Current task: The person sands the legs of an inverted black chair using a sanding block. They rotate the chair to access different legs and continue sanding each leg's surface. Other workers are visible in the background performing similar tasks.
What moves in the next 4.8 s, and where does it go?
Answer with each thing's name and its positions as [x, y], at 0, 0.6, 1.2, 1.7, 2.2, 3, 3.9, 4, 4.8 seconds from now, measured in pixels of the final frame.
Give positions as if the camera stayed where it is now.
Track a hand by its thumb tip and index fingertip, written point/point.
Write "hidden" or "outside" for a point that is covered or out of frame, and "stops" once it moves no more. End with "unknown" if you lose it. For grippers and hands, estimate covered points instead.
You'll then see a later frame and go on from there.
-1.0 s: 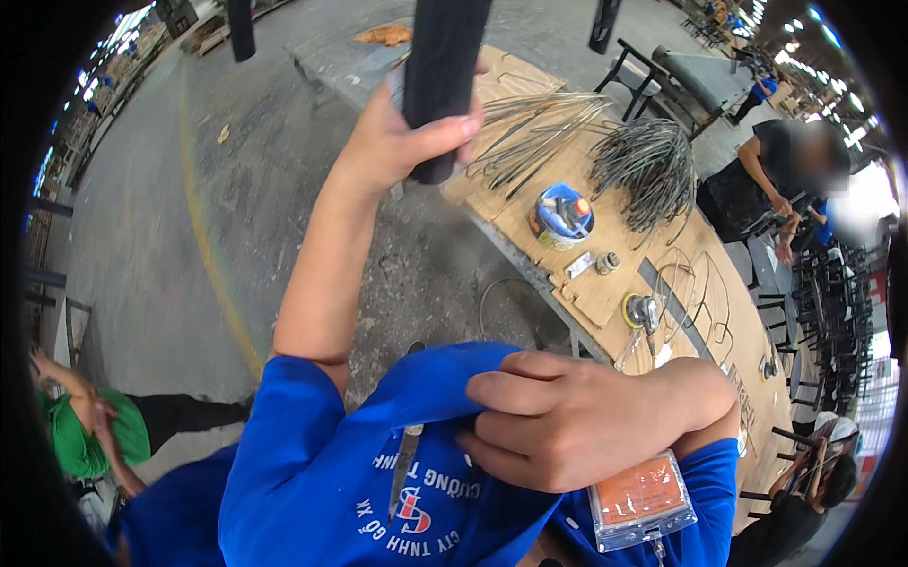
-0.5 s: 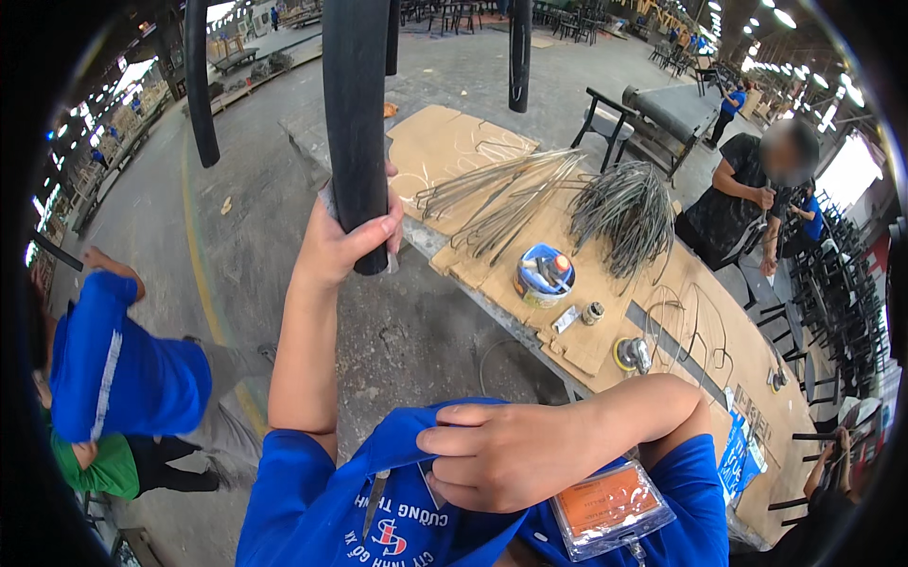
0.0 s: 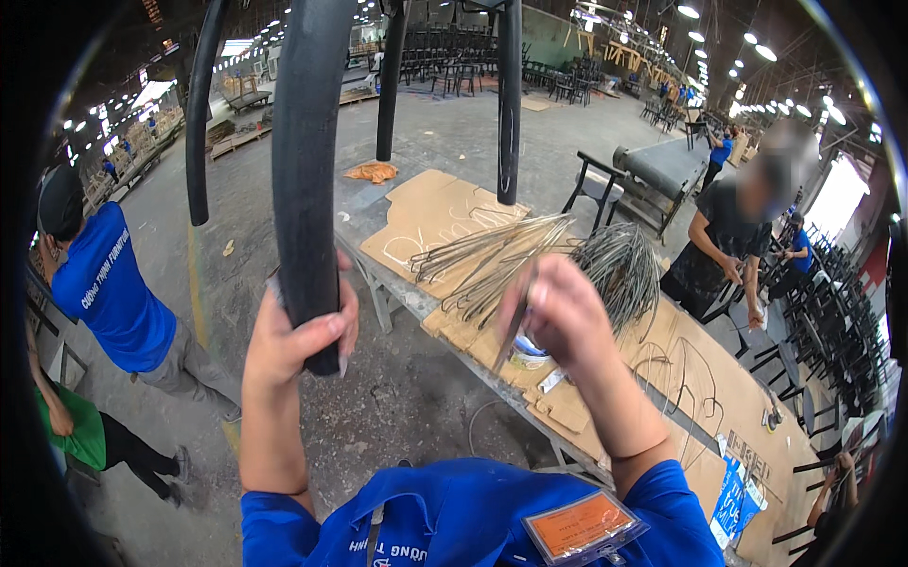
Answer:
black wooden chair: [312, 113] [173, 185] [185, 195] [188, 191] [181, 184] [163, 181] [177, 165] [183, 162] [196, 145]
flat metal scraper blade: [512, 330] [491, 119] [488, 113] [464, 169] [465, 164] [464, 167] [443, 172] [449, 119] [441, 84]
folded gray sandpaper: [275, 291] [191, 285] [133, 281] [132, 276] [136, 260] [126, 239] [139, 234] [144, 235] [152, 223]
left hand: [343, 323]/[341, 260] [188, 357]/[206, 285] [174, 344]/[188, 258] [171, 343]/[186, 253] [163, 305]/[191, 241] [153, 272]/[184, 224] [170, 259]/[196, 217] [172, 260]/[198, 218] [179, 241]/[205, 206]
right hand: [533, 292]/[525, 288] [504, 130]/[497, 123] [498, 138]/[486, 131] [469, 163]/[460, 156] [475, 164]/[468, 158] [473, 189]/[468, 180] [452, 162]/[443, 156] [460, 141]/[452, 134] [453, 92]/[447, 91]

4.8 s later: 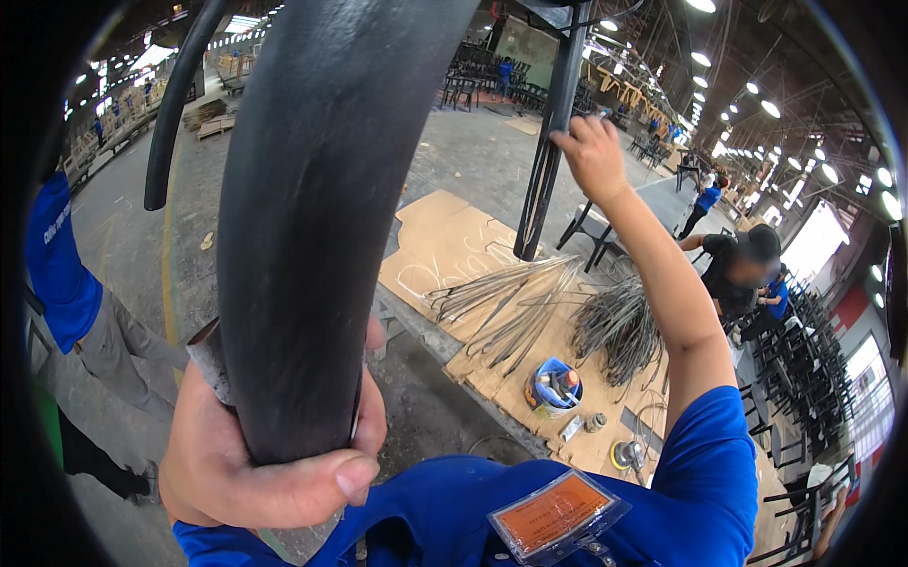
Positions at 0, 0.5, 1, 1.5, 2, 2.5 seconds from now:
black wooden chair: [326, 170] [328, 178] [324, 187] [332, 200] [313, 201] [368, 221]
flat metal scraper blade: [558, 137] [542, 177] [539, 162] [509, 240] [493, 267] [431, 483]
folded gray sandpaper: [210, 357] [209, 348] [206, 325] [223, 304] [225, 274] hidden
left hand: [366, 453]/[327, 308] [370, 453]/[331, 299] [378, 417]/[324, 275] [386, 381]/[337, 251] [363, 338]/[339, 235] [393, 256]/[390, 227]
right hand: [570, 152]/[561, 147] [554, 171]/[544, 168] [552, 177]/[542, 168] [519, 239]/[508, 233] [503, 274]/[497, 270] [481, 477]/[484, 462]

